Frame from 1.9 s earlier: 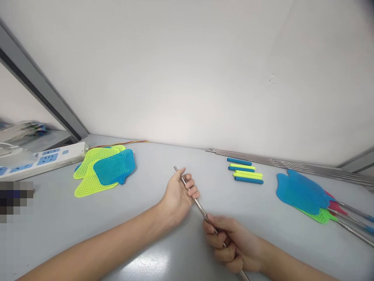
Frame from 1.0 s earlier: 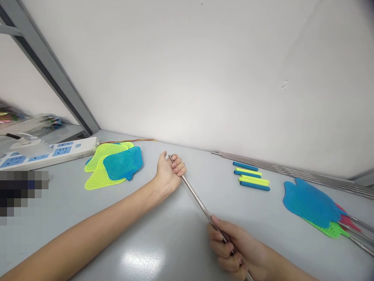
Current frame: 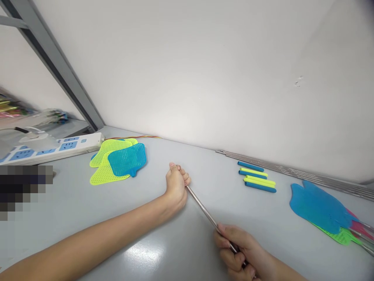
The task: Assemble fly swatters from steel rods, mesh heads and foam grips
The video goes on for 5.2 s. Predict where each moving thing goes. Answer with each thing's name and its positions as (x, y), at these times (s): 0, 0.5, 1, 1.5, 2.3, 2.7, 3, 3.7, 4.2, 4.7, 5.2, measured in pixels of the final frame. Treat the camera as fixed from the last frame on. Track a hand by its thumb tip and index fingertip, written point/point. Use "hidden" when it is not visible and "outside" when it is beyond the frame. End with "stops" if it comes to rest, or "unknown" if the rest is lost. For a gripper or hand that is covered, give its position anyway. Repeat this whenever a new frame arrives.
left hand: (173, 162)/(179, 170) (173, 164)/(180, 172) (174, 166)/(180, 176) (174, 169)/(182, 180) (177, 166)/(184, 178) (176, 166)/(183, 178) (174, 165)/(183, 177) (180, 161)/(186, 171) (192, 153)/(183, 161) (184, 155)/(175, 164) (181, 165)/(174, 175)
right hand: (221, 223)/(228, 247) (222, 224)/(230, 248) (222, 225)/(230, 250) (222, 225)/(231, 251) (223, 225)/(233, 252) (221, 225)/(233, 253) (222, 226)/(233, 254) (220, 222)/(230, 249) (222, 217)/(229, 244) (221, 219)/(229, 247) (222, 223)/(230, 249)

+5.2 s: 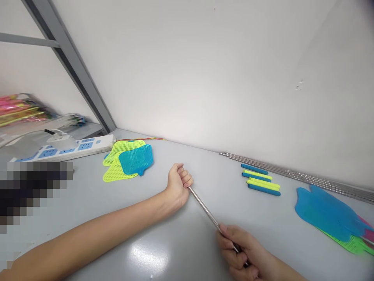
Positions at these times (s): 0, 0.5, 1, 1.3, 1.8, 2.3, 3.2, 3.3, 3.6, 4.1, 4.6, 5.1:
left hand: (185, 165)/(178, 175) (184, 166)/(178, 176) (186, 169)/(179, 181) (187, 170)/(179, 182) (189, 173)/(181, 185) (192, 175)/(183, 187) (192, 163)/(187, 167) (190, 160)/(186, 164) (189, 156)/(185, 161) (187, 155)/(183, 161) (189, 160)/(183, 167) (192, 156)/(188, 162)

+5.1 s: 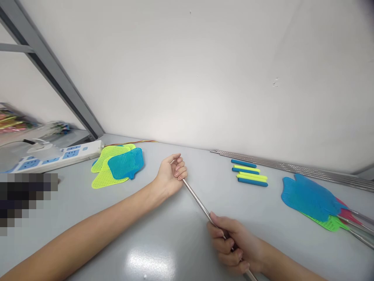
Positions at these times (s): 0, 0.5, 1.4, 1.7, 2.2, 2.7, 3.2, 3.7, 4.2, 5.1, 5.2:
left hand: (181, 156)/(178, 162) (177, 160)/(172, 168) (179, 164)/(174, 172) (180, 166)/(175, 173) (183, 161)/(179, 165) (182, 163)/(185, 167) (186, 169)/(190, 175) (185, 174)/(189, 181) (183, 177)/(188, 186) (188, 182)/(194, 193) (191, 184)/(196, 196)

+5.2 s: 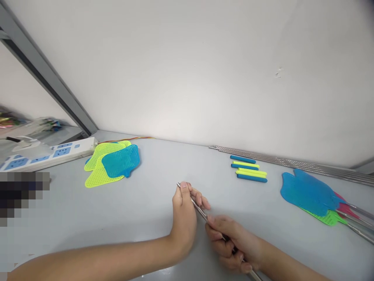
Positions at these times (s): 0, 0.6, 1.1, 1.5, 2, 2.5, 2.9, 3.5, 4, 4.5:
steel rod: (215, 227) (216, 230) (217, 227) (217, 227) (219, 230) (220, 228) (219, 232) (220, 233) (220, 227) (219, 230)
left hand: (189, 182)/(194, 194) (188, 186)/(198, 202) (188, 183)/(198, 191) (189, 178)/(199, 188) (188, 165)/(194, 175) (180, 164)/(188, 176) (181, 172)/(187, 183) (180, 173)/(188, 184) (184, 155)/(184, 163) (180, 156)/(177, 164)
right hand: (212, 215)/(220, 238) (211, 215)/(218, 238) (212, 212)/(217, 235) (212, 211)/(217, 233) (212, 208)/(211, 225) (212, 211)/(218, 229) (211, 216)/(218, 233) (211, 216)/(219, 234) (212, 208)/(219, 228) (212, 212)/(218, 231)

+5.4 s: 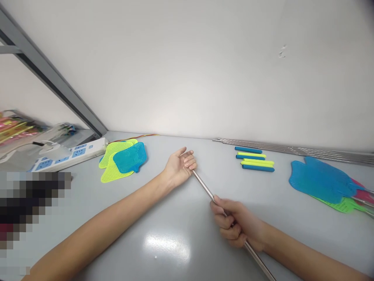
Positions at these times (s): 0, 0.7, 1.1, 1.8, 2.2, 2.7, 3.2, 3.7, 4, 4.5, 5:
steel rod: (224, 213) (226, 212) (218, 225) (222, 250) (224, 246) (226, 229) (236, 230) (227, 199) (218, 184) (210, 187) (211, 191)
left hand: (189, 149)/(191, 153) (190, 176)/(190, 182) (164, 209)/(162, 218) (167, 255)/(171, 266) (180, 247)/(177, 257) (179, 228)/(182, 220) (191, 217)/(190, 222) (180, 197)/(194, 197) (180, 183)/(182, 184) (178, 187)/(171, 194) (180, 193)/(172, 200)
right hand: (217, 197)/(223, 214) (217, 200)/(226, 214) (218, 224)/(228, 243) (228, 258)/(241, 268) (227, 253)/(241, 264) (230, 232)/(242, 246) (225, 223)/(232, 248) (231, 205)/(228, 214) (248, 187)/(252, 201) (242, 181)/(248, 198) (241, 188)/(243, 202)

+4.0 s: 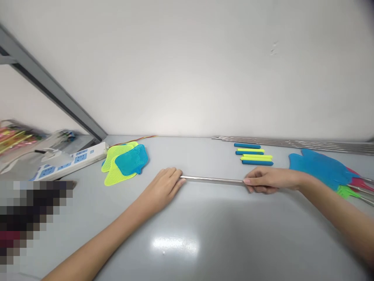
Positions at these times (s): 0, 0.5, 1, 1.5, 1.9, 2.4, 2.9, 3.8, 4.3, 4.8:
steel rod: (217, 180) (210, 184) (211, 187) (211, 192) (212, 193) (214, 197) (213, 201) (210, 199) (211, 194) (212, 195)
left hand: (180, 183)/(183, 183) (179, 187)/(173, 194) (182, 193)/(175, 199) (181, 198)/(176, 204) (180, 198)/(178, 204) (185, 203)/(182, 208) (188, 205)/(183, 212) (185, 201)/(177, 207) (180, 195)/(176, 204) (183, 201)/(176, 207)
right hand: (245, 181)/(250, 194) (240, 176)/(247, 192) (239, 182)/(243, 196) (240, 186)/(246, 199) (241, 186)/(248, 201) (238, 193)/(246, 206) (231, 196)/(237, 212) (229, 194)/(233, 210) (238, 187)/(241, 203) (236, 192)/(242, 204)

